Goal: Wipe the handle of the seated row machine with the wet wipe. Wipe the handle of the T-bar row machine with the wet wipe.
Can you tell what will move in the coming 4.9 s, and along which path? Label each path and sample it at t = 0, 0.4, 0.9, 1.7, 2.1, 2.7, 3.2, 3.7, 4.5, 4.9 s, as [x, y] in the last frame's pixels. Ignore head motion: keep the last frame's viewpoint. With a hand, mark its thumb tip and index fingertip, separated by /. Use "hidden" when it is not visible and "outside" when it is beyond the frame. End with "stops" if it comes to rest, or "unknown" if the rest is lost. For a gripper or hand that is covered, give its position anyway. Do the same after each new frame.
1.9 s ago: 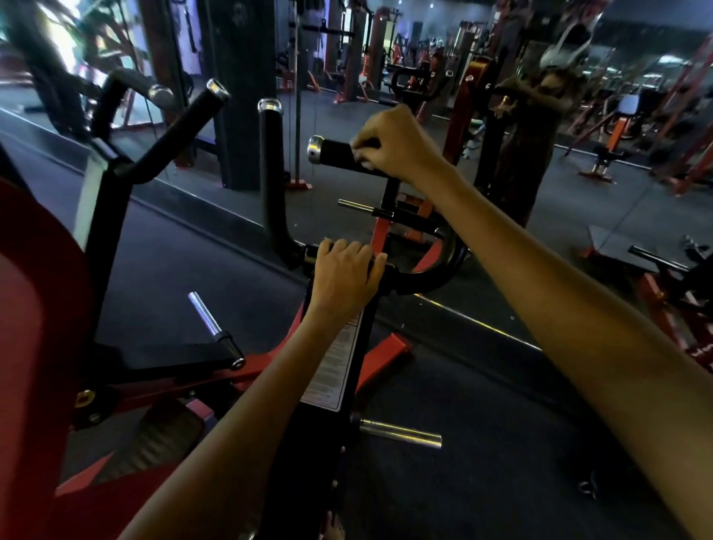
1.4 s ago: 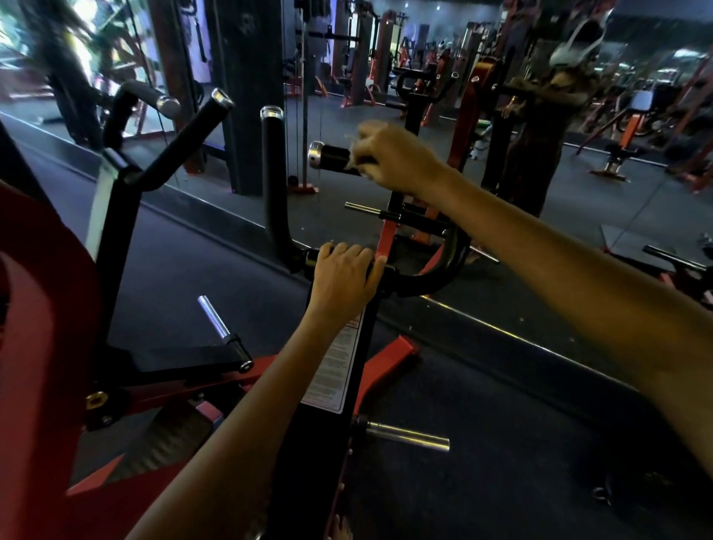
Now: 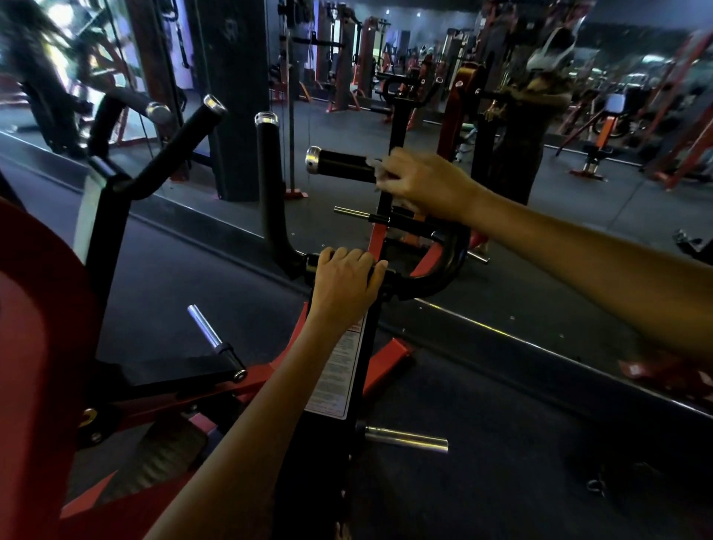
crumpled white wet wipe: [379, 168] hidden hidden [451, 182] [473, 248] [418, 299] [424, 339] [530, 456] outside hidden
left hand: [378, 258]/[367, 273] [378, 260]/[364, 275] [379, 258]/[368, 266] [381, 259]/[364, 274] [380, 258]/[364, 276] [381, 258]/[364, 278] [378, 259]/[363, 267] [452, 432]/[441, 377] outside outside
right hand: [391, 179]/[391, 181] [453, 212]/[451, 207] [437, 252]/[434, 253] [458, 174]/[454, 172] [477, 243]/[474, 240] [413, 295]/[421, 300] [420, 333]/[432, 334] [529, 464]/[538, 459] outside unknown

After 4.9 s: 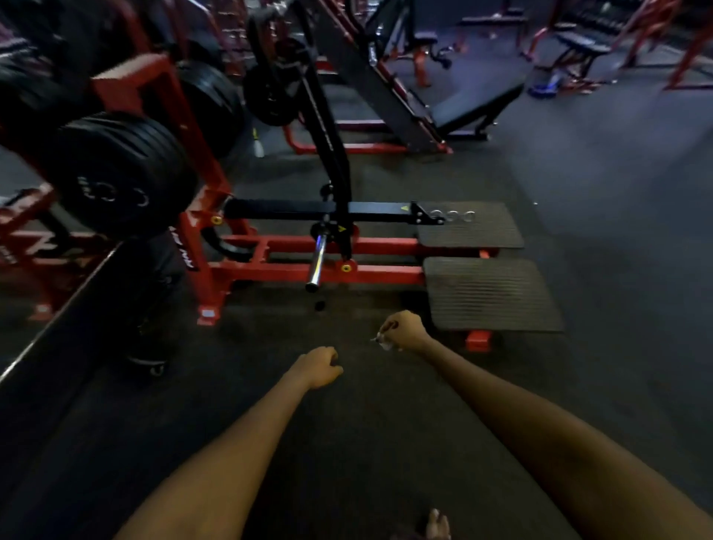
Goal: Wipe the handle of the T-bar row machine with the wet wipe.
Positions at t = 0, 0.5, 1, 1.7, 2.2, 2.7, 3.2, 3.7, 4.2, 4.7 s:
crumpled white wet wipe: [382, 341] [436, 294] [395, 227] [334, 107] [287, 26] outside [280, 2] [265, 1] [267, 1] [271, 2]
left hand: [345, 367]/[338, 354] [394, 318]/[385, 307] [368, 255]/[358, 249] [328, 104]/[317, 100] [268, 22]/[247, 10] [265, 33]/[248, 20] [259, 40]/[242, 13] [258, 35]/[243, 19] stops
right hand: [385, 336]/[385, 336] [439, 289]/[435, 289] [398, 221]/[394, 223] [336, 105]/[335, 104] [292, 24]/[288, 22] [274, 2]/outside [284, 3]/[281, 4] [273, 8]/[264, 4] [272, 9]/[267, 12] [278, 3]/[269, 4]

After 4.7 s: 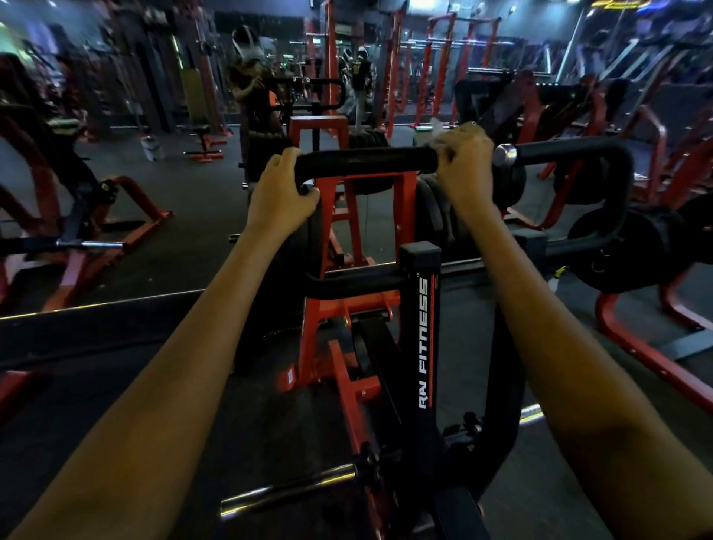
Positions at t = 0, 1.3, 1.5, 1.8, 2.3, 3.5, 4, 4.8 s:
crumpled white wet wipe: [438, 140] [409, 177] [361, 182] [314, 184] [326, 182] [376, 147] [425, 146] [382, 151]
left hand: [315, 187]/[304, 155] [288, 243]/[276, 185] [289, 245]/[278, 188] [290, 244]/[270, 191] [307, 226]/[263, 180] [307, 192]/[296, 164] [312, 190]/[297, 162] [312, 188]/[294, 160]
right hand: [450, 146]/[435, 142] [385, 185]/[403, 181] [360, 188]/[375, 181] [313, 190]/[325, 186] [339, 181]/[342, 176] [386, 158]/[382, 153] [424, 156]/[418, 151] [387, 158]/[377, 154]

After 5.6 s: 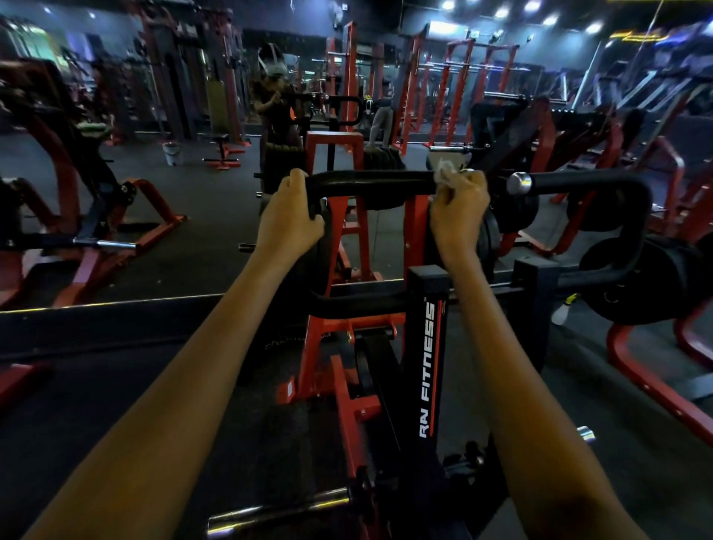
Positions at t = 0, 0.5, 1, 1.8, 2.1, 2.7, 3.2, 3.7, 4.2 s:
crumpled white wet wipe: [444, 173] [424, 171] [354, 167] [330, 170] [278, 207] [277, 218] [444, 164] [394, 168] [300, 192]
left hand: [319, 211]/[309, 182] [314, 247]/[299, 196] [340, 297]/[319, 294] [355, 325]/[317, 291] [354, 336]/[319, 292] [346, 339]/[321, 294] [327, 242]/[304, 212] [317, 151]/[344, 166] [278, 126]/[337, 168]
right hand: [446, 180]/[438, 174] [422, 175]/[411, 170] [361, 178]/[349, 177] [338, 182]/[327, 171] [309, 234]/[279, 206] [314, 245]/[287, 213] [453, 171]/[445, 160] [396, 184]/[390, 171] [303, 218]/[294, 202]

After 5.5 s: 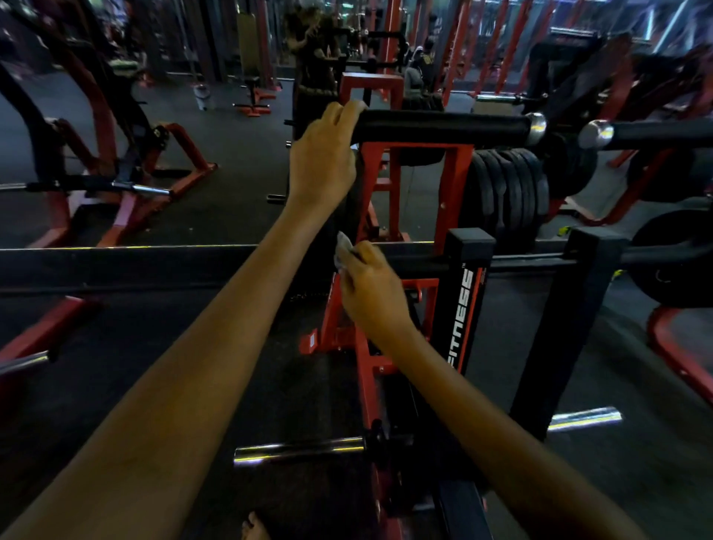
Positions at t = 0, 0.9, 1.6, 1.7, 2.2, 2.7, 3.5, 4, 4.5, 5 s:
crumpled white wet wipe: [342, 249] [362, 257] [353, 306] [356, 288] [393, 287] [436, 286] [363, 271] [411, 258] [430, 244] [448, 231]
left hand: [341, 141]/[357, 101] [342, 143]/[358, 102] [340, 154]/[359, 108] [341, 155]/[360, 108] [345, 153]/[359, 106] [349, 154]/[360, 107] [347, 158]/[360, 109] stops
right hand: [348, 272]/[346, 241] [360, 280]/[359, 245] [355, 302]/[354, 296] [356, 290]/[355, 284] unknown

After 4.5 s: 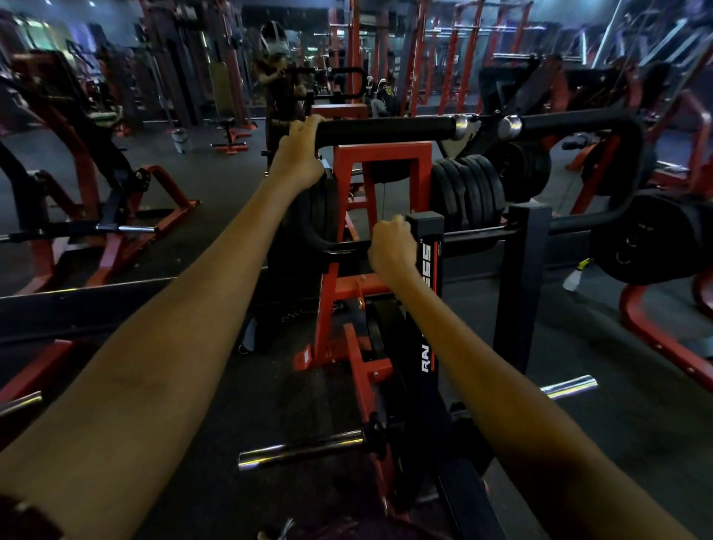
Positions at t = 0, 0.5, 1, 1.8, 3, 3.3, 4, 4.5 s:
crumpled white wet wipe: [391, 225] [404, 213] [305, 212] [322, 243] [307, 206] [313, 244] [366, 261] [344, 274]
right hand: [380, 239]/[382, 230] [386, 233]/[387, 225] [314, 238]/[306, 216] [331, 253]/[329, 252] [312, 208]/[307, 211] [322, 249]/[311, 236] [388, 272]/[370, 265] [346, 276]/[340, 280]

